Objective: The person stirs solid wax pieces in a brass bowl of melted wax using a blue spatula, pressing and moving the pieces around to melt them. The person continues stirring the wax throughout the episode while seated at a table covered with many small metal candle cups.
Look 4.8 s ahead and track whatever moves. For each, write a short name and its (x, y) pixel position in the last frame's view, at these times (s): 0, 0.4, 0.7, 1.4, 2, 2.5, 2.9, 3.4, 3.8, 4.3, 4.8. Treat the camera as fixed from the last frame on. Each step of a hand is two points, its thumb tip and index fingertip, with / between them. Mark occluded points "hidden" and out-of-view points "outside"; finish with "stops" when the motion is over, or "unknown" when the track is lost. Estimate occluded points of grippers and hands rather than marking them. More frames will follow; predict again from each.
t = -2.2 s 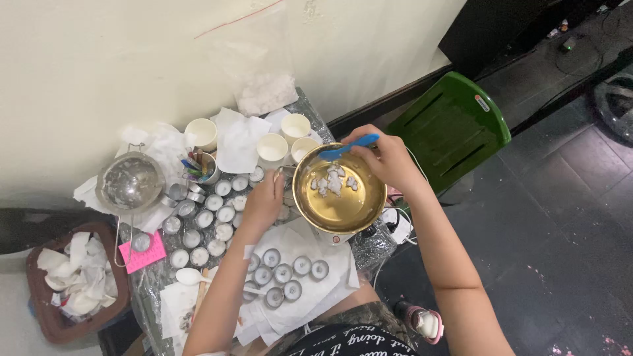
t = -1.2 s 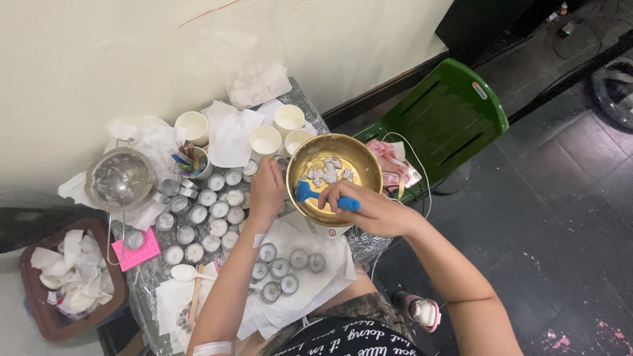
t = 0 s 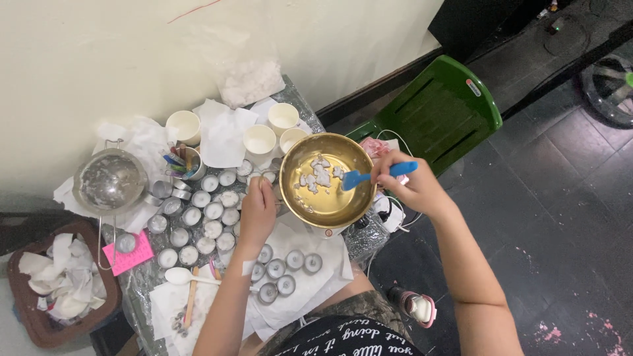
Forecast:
blue spatula: (378, 175) (378, 161) (395, 167) (369, 212) (364, 210) (384, 193) (379, 195) (361, 178) (361, 200) (336, 191) (334, 176)
gray-white wax pieces: (319, 175) (319, 175) (319, 175) (312, 195) (300, 184) (303, 183) (301, 183) (301, 185) (319, 189) (326, 194) (327, 198)
left hand: (267, 182)/(269, 187) (279, 212)/(280, 214) (285, 220)/(286, 221) (290, 225)/(292, 224) (292, 226)/(293, 224) (292, 225)/(293, 223) (292, 225)/(293, 223) (292, 227)/(292, 225) stops
right hand: (378, 178)/(383, 177) (381, 160)/(378, 153) (408, 156)/(403, 158) (378, 213)/(375, 220) (374, 212)/(374, 229) (413, 189)/(399, 193) (403, 182)/(398, 191) (374, 182)/(379, 177) (379, 193)/(379, 192) (349, 195)/(348, 191) (348, 176)/(346, 173)

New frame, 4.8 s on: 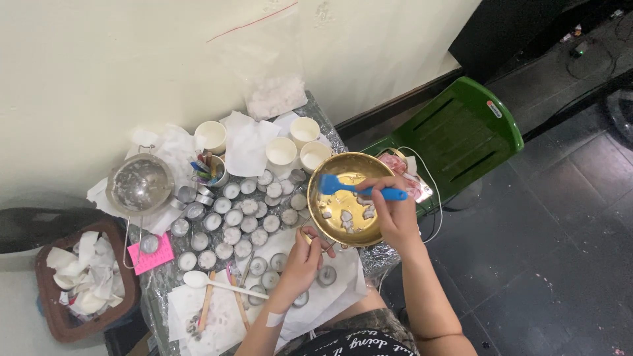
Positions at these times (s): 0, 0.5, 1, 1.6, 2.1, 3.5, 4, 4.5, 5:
blue spatula: (361, 190) (361, 207) (383, 203) (391, 222) (373, 206) (397, 221) (392, 218) (388, 222) (371, 208)
gray-white wax pieces: (353, 211) (350, 203) (348, 206) (353, 199) (345, 207) (332, 202) (335, 198) stops
right hand: (375, 191)/(373, 187) (376, 213)/(376, 207) (400, 203)/(399, 201) (407, 219)/(406, 216) (383, 207)/(387, 204) (418, 211)/(417, 212) (406, 197)/(402, 202) (403, 204)/(399, 209) (378, 187)/(378, 192)

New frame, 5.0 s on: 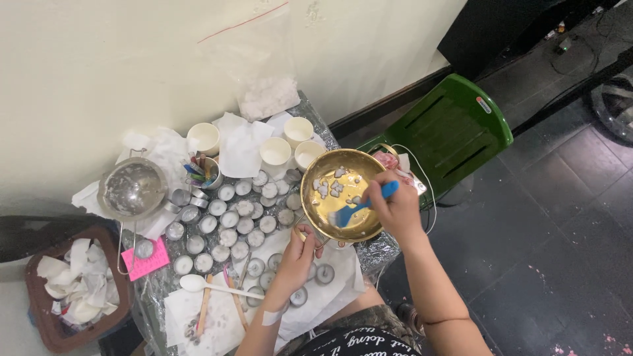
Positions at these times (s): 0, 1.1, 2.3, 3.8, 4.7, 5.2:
blue spatula: (365, 204) (372, 205) (376, 212) (385, 193) (395, 218) (388, 208)
gray-white wax pieces: (332, 190) (335, 187) (338, 190) (344, 196) (342, 191) (340, 192)
right hand: (371, 182)/(372, 188) (375, 184)/(375, 189) (382, 195)/(385, 200) (391, 177)/(391, 179) (410, 201)/(404, 209) (384, 191)/(386, 196)

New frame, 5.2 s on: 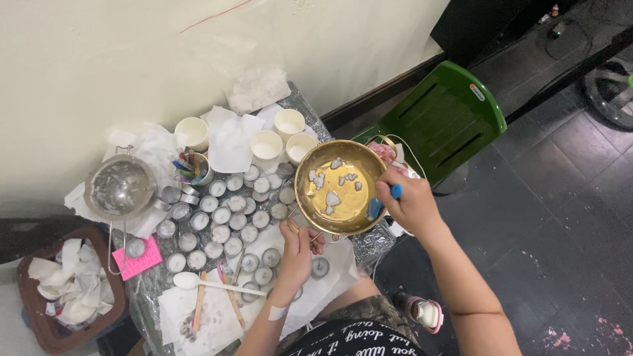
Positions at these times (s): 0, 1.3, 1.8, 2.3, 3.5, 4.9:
blue spatula: (383, 201) (369, 219) (340, 216) (370, 189) (393, 182) (366, 187)
gray-white wax pieces: (333, 185) (339, 181) (344, 180) (349, 192) (351, 198) (345, 195)
right hand: (378, 183)/(380, 189) (375, 206)/(379, 211) (350, 217)/(347, 216) (380, 186)/(381, 180) (397, 182)/(403, 176) (369, 193)/(370, 186)

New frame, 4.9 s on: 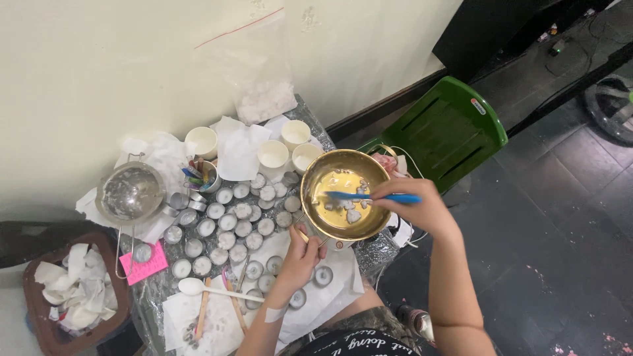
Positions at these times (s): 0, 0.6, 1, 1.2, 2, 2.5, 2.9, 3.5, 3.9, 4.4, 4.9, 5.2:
blue spatula: (372, 197) (376, 210) (361, 219) (376, 208) (355, 198) (351, 212) (340, 213) (356, 196) (359, 192) (379, 178) (375, 170) (357, 184)
gray-white wax pieces: (351, 205) (355, 204) (357, 203) (354, 209) (351, 202) (353, 196) (359, 193) (352, 214) (351, 212) stops
right hand: (375, 203)/(375, 196) (388, 203)/(385, 202) (366, 223)/(372, 222) (379, 208)/(386, 212) (355, 207)/(360, 206) (348, 217)/(355, 216) (335, 223)/(348, 222) (358, 192)/(360, 196) (359, 189)/(361, 193) (388, 185)/(394, 175) (382, 170)/(388, 166) (364, 191)/(369, 183)

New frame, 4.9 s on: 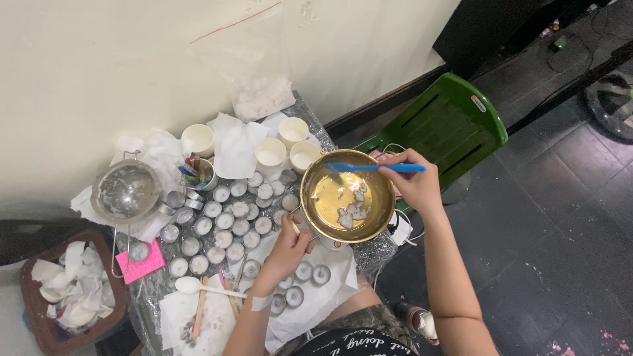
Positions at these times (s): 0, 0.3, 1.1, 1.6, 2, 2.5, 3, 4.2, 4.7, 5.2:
blue spatula: (375, 168) (357, 183) (370, 186) (355, 194) (368, 159) (355, 179) (331, 167) (400, 198) (387, 216) (379, 204)
gray-white wax pieces: (353, 208) (356, 210) (350, 210) (348, 212) (351, 211) (351, 210) (349, 214) (350, 210) (337, 200) (338, 200)
left hand: (307, 232)/(301, 224) (310, 233)/(303, 226) (310, 233)/(304, 226) (310, 232)/(303, 226) (312, 232)/(303, 226) (309, 231)/(301, 224) (310, 231)/(301, 224) (307, 234)/(300, 225) (312, 236)/(310, 234) (317, 238)/(327, 252)
right hand: (382, 169)/(389, 165) (364, 190)/(369, 182) (380, 172)/(385, 180) (364, 186)/(370, 191) (378, 152)/(385, 151) (359, 172)/(364, 172) (327, 163)/(337, 158) (408, 196)/(408, 194) (396, 209)/(395, 210) (385, 209)/(387, 204)

